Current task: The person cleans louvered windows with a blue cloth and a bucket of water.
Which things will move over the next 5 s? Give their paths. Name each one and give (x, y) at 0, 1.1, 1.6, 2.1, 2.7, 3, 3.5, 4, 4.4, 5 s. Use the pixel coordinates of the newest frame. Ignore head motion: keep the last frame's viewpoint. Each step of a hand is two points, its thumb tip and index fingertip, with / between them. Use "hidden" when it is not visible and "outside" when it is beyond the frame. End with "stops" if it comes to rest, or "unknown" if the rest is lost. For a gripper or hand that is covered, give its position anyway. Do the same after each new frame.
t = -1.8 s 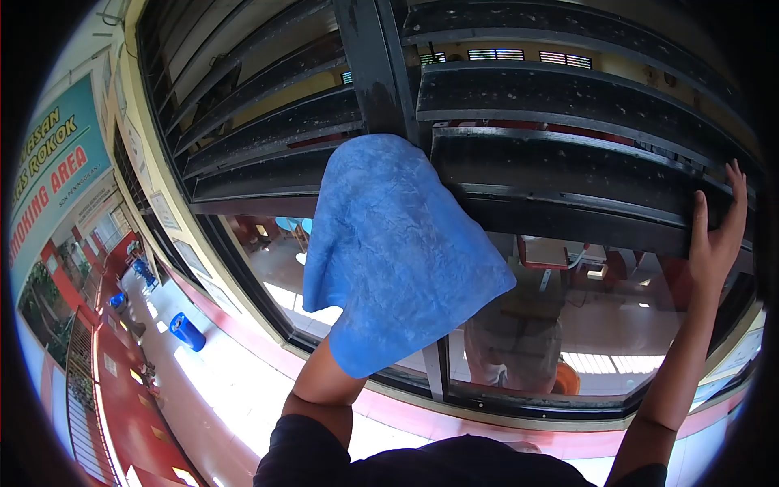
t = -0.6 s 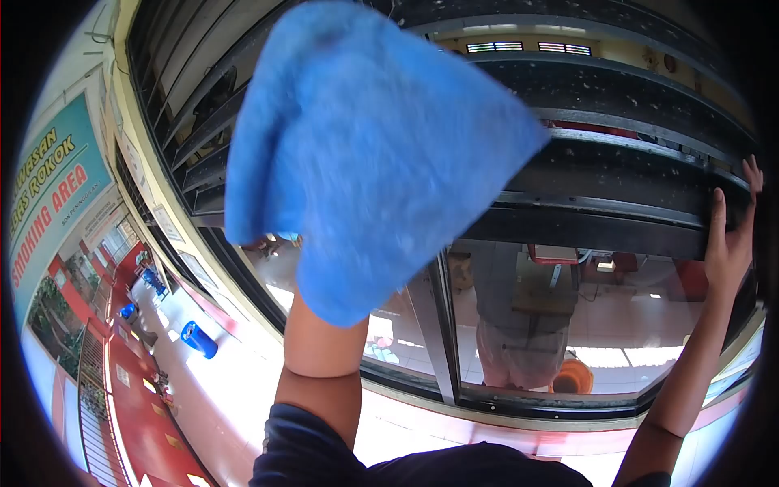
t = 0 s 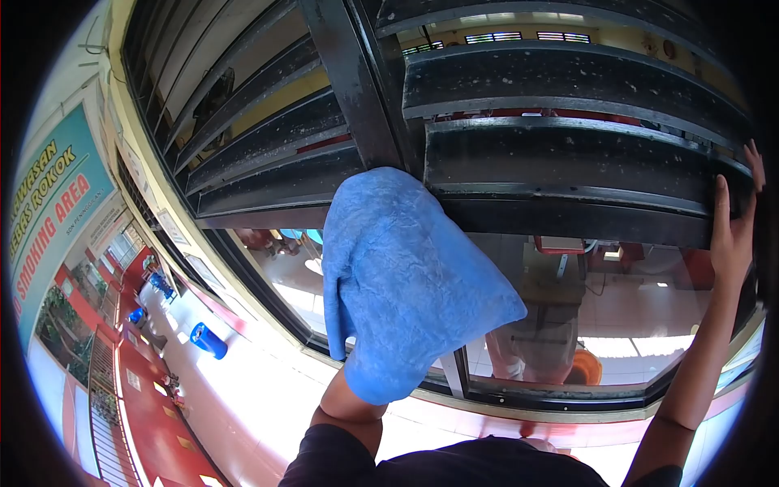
blue cleaning cloth: hidden hidden (422, 237) (348, 13) outside outside outside hidden hidden hidden

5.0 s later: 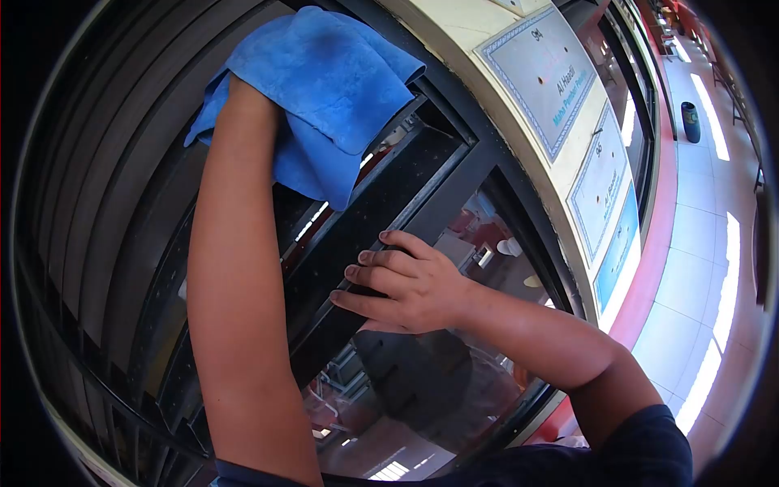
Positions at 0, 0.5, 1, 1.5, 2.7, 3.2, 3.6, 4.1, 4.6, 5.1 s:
blue cleaning cloth: (319, 95) (327, 134) (133, 286) (111, 439) (180, 291) (139, 373) (145, 372) (161, 369) (137, 389) (217, 231)
left hand: (308, 50)/(298, 17) (292, 107)/(281, 68) (130, 236)/(112, 201) (120, 414)/(92, 392) (150, 249)/(134, 228) (116, 337)/(105, 322) (123, 343)/(113, 331) (124, 317)/(117, 305) (104, 354)/(99, 346) (183, 171)/(181, 164)
right hand: (368, 320)/(338, 296) (374, 323)/(347, 296) (373, 324)/(349, 295) (359, 324)/(358, 304) (367, 321)/(393, 298) (378, 316)/(399, 294) (373, 320)/(391, 297) (376, 331)/(396, 300) (349, 364)/(367, 312) (357, 343)/(369, 309)

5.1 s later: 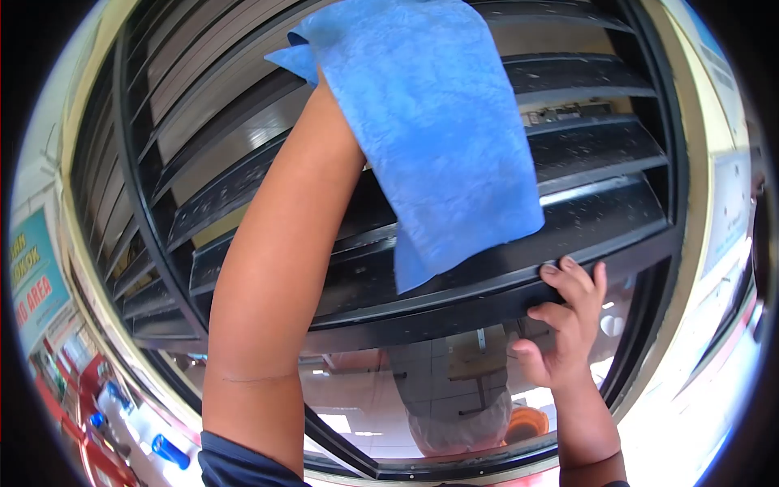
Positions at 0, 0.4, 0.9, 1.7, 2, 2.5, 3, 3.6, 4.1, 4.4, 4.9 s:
blue cleaning cloth: (438, 128) (600, 100) (504, 107) (658, 135) (612, 151) (182, 283) (189, 297) (202, 289) (203, 286) (204, 286) (199, 293)
left hand: (449, 41)/(440, 33) (572, 33)/(557, 30) (442, 18)/(438, 2) (633, 38)/(632, 12) (587, 19)/outside (160, 234)/(138, 209) (192, 275)/(178, 252) (200, 265)/(187, 240) stops
right hand: (511, 339)/(537, 312) (528, 332)/(548, 320) (538, 331)/(555, 323) (540, 329)/(552, 331) (536, 333)/(547, 332) (518, 318)/(534, 316) (545, 277)/(556, 271) (558, 278)/(563, 257) (563, 277)/(566, 255) (560, 278)/(564, 256) (558, 280)/(558, 260)

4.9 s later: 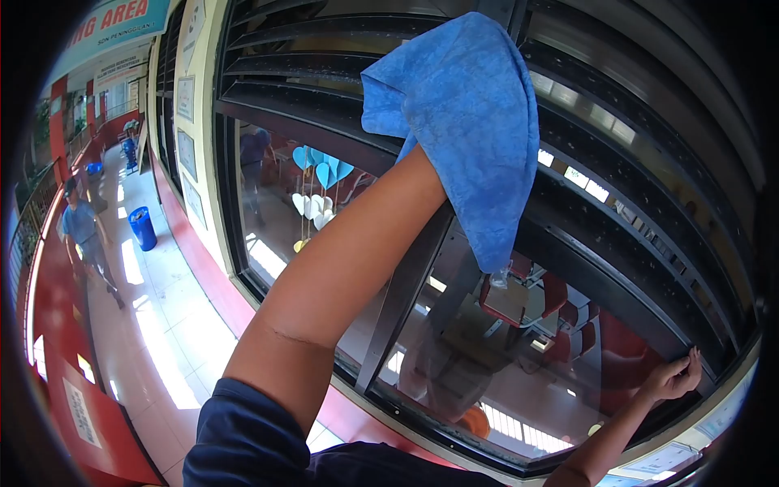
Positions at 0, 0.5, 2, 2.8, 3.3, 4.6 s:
blue cleaning cloth: (465, 122) (494, 103) (555, 101) (621, 128) (553, 98) (584, 435)
left hand: (523, 114)/(518, 73) (551, 87)/(549, 51) (576, 41)/(575, 25) (619, 49)/(616, 31) (573, 40)/(574, 12) (508, 451)/(534, 439)
right hand: (691, 360)/(695, 350) (690, 361)/(695, 351) (690, 361)/(694, 351) (689, 359)/(693, 351) (686, 360)/(692, 351) (612, 471)/(606, 418)

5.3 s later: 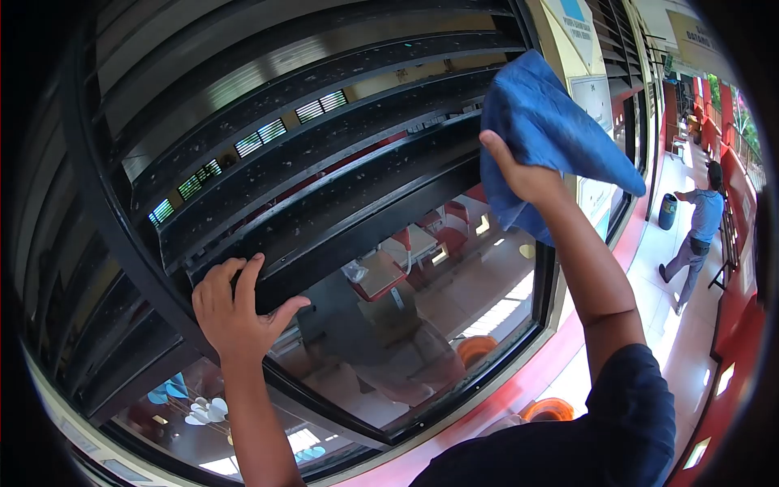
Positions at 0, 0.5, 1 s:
blue cleaning cloth: (545, 131) (418, 67) (487, 73)
left hand: (303, 299)/(255, 255) (288, 296)/(254, 239) (287, 297)/(251, 241)
right hand: (481, 136)/(500, 108) (352, 85)/(376, 59) (423, 37)/(448, 37)

